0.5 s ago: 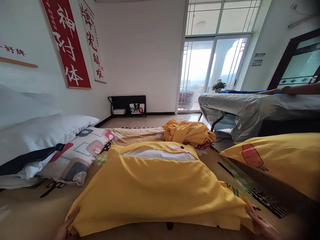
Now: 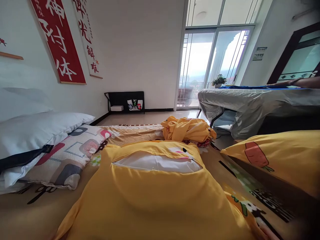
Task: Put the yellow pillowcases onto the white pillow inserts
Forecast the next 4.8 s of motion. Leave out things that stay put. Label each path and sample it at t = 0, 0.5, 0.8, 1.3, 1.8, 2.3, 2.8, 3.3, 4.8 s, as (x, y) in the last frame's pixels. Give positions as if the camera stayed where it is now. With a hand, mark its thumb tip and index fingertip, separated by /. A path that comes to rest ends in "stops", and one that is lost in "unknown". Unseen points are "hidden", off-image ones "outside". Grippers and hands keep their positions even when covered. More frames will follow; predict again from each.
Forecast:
pillow in yellow pillowcase: hidden (157, 193) (157, 187) (157, 178) (158, 178) (158, 176) (154, 176) (156, 175) (155, 178)

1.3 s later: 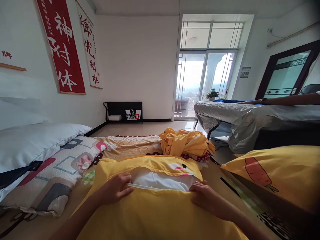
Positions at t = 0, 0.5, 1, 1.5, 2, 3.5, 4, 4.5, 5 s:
pillow in yellow pillowcase: (156, 201) (157, 201) (157, 198) (152, 197) (155, 198) (153, 200) (150, 202) (149, 206) (151, 207)
left hand: (133, 188)/(130, 188) (146, 177)/(140, 181) (127, 172)/(125, 164) (122, 166)/(123, 168) (118, 164)/(118, 164) (110, 184)/(106, 190) (104, 186)/(105, 189) (111, 195)/(123, 185) (130, 191)/(126, 196)
right hand: (191, 196)/(192, 197) (183, 181)/(186, 186) (194, 179)/(192, 178) (191, 177)/(188, 179) (197, 174)/(196, 176) (205, 182)/(204, 184) (177, 205)/(170, 181) (164, 205)/(157, 187) (172, 193)/(172, 191)

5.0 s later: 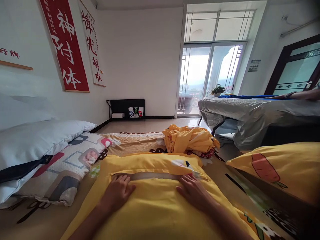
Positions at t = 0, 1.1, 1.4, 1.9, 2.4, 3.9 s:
pillow in yellow pillowcase: (156, 200) (159, 199) (159, 198) (159, 198) (155, 195) (153, 186)
left hand: (135, 185)/(131, 189) (135, 187)/(134, 191) (135, 187)/(134, 193) (135, 187)/(133, 193) (121, 155)/(124, 153) (109, 176)/(113, 175)
right hand: (176, 187)/(176, 185) (186, 189)/(181, 185) (186, 189)/(181, 186) (187, 189)/(181, 186) (185, 187)/(181, 187) (119, 177)/(113, 180)

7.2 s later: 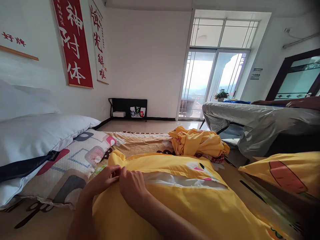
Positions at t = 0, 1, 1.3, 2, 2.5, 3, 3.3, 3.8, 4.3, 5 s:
right hand: (125, 179)/(122, 177) (130, 182)/(129, 179) (135, 177)/(134, 179) (140, 176)/(138, 181) (144, 175)/(143, 181) (156, 174)/(155, 179) (157, 174)/(155, 179) (158, 174)/(156, 179) (159, 175)/(158, 180) (161, 174)/(160, 179)

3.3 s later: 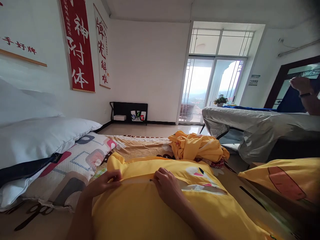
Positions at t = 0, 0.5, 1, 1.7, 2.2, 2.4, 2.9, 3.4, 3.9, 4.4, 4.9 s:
pillow in yellow pillowcase: (169, 203) (168, 204) (169, 204) (168, 203) (168, 203) (168, 203) (167, 203) (173, 200) (182, 205) (179, 207) (178, 209)
left hand: (122, 182)/(116, 183) (122, 183)/(116, 183) (122, 182)/(115, 184) (122, 183)/(116, 184) (122, 182)/(116, 184) (122, 182)/(116, 184) (124, 182)/(117, 184) (129, 184)/(121, 187) (174, 184)/(176, 183) (177, 177)/(179, 180) (179, 180)/(179, 182)
right hand: (156, 178)/(154, 183) (157, 178)/(155, 183) (158, 178)/(157, 183) (160, 178)/(159, 182) (163, 178)/(162, 183) (165, 178)/(164, 183) (178, 179)/(177, 184) (198, 182)/(197, 187) (189, 175)/(188, 179) (187, 173)/(185, 177) (186, 175)/(185, 177)

